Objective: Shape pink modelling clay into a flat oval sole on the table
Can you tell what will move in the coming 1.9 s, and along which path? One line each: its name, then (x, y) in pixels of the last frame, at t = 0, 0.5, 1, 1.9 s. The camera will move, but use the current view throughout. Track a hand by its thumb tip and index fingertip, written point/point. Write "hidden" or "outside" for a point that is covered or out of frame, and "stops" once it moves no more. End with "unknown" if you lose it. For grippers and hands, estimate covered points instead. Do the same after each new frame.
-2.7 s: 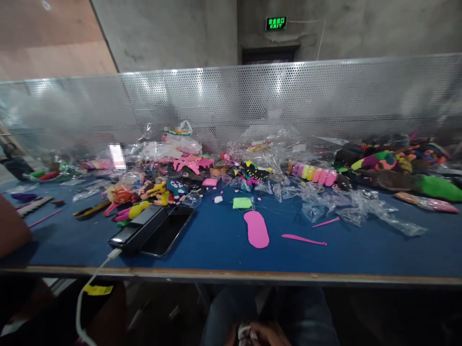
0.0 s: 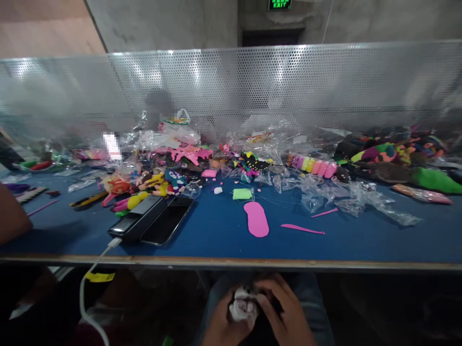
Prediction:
small white rounded case with dark markings: (243, 307) (214, 277) (145, 197) (145, 198)
left hand: (253, 313)/(250, 289) (213, 287)/(219, 256) (194, 237)/(200, 234) (194, 284)/(203, 283)
right hand: (258, 298)/(252, 289) (220, 243)/(202, 258) (134, 207)/(140, 190) (157, 180)/(165, 176)

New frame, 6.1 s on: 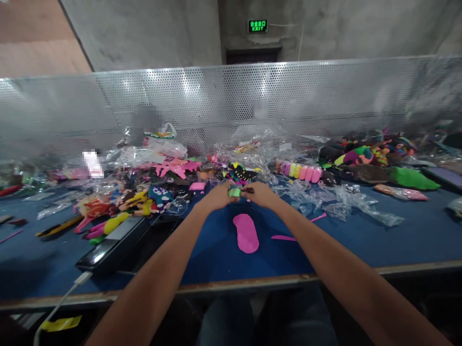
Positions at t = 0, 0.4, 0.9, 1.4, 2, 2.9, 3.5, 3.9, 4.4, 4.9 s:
light green clay block: (234, 192) (234, 189) (235, 189) (231, 193) (233, 192) (233, 199) (218, 188) (227, 205) stops
small light green clay piece: hidden hidden hidden hidden hidden hidden (269, 167) (252, 179) (234, 186) (235, 187)
left hand: (237, 200)/(234, 185) (241, 197)/(236, 176) (241, 190)/(237, 186) (238, 197)/(233, 187) (243, 200)/(238, 177) (234, 183)/(237, 191) (224, 182)/(222, 186) (236, 191)/(230, 168) (233, 180)/(233, 179) (238, 188)/(239, 183)
right hand: (243, 195)/(241, 195) (240, 188)/(240, 191) (245, 179)/(243, 181) (239, 190)/(239, 188) (237, 195)/(235, 189) (232, 202)/(229, 195) (267, 162)/(264, 163) (243, 179)/(248, 180) (237, 185)/(236, 188) (236, 187)/(235, 188)

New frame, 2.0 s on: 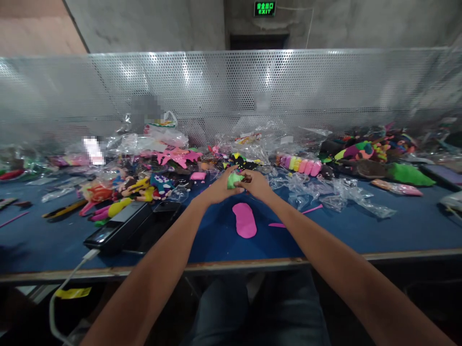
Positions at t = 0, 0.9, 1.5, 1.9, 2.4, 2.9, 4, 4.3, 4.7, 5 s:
light green clay block: (234, 180) (234, 186) (219, 176) (227, 190) stops
small light green clay piece: hidden hidden (269, 156) (252, 168) (234, 174) (235, 175) (241, 176) (239, 175) (248, 169) (260, 185)
left hand: (243, 189)/(238, 166) (235, 172)/(237, 181) (225, 171)/(222, 175) (236, 180)/(231, 157) (233, 169)/(233, 169) (239, 177)/(239, 173) (243, 175)/(245, 176) (239, 172)/(240, 173) (234, 163)/(237, 169) (246, 206)/(243, 202)
right hand: (236, 184)/(235, 178) (232, 191)/(229, 184) (268, 152)/(265, 154) (243, 168)/(248, 170) (237, 174)/(236, 177) (236, 176)/(235, 177) (237, 178)/(232, 172) (237, 180)/(232, 168) (243, 172)/(244, 174) (252, 188)/(266, 194)

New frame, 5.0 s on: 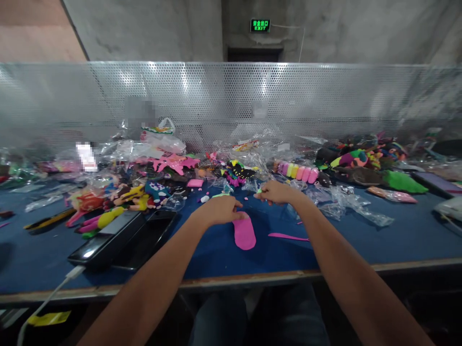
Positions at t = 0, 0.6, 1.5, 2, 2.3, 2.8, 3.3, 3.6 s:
small light green clay piece: (259, 192) (264, 204) stops
flat pink clay oval: (244, 231) (242, 210) (235, 199) (239, 198) (238, 196) (242, 183) (245, 185) (245, 186)
left hand: (245, 215)/(241, 210) (245, 195)/(246, 193) (243, 181)/(243, 182) (244, 186)/(236, 195) (244, 186)/(237, 195) (242, 184)/(236, 178) (240, 183)/(239, 178) (240, 182)/(240, 180)
right hand: (250, 195)/(265, 201) (247, 186)/(248, 195) (241, 183)/(244, 190) (242, 180)/(240, 179) (243, 181)/(239, 177) (249, 172)/(247, 174) (242, 183)/(244, 186) (241, 184)/(243, 186)

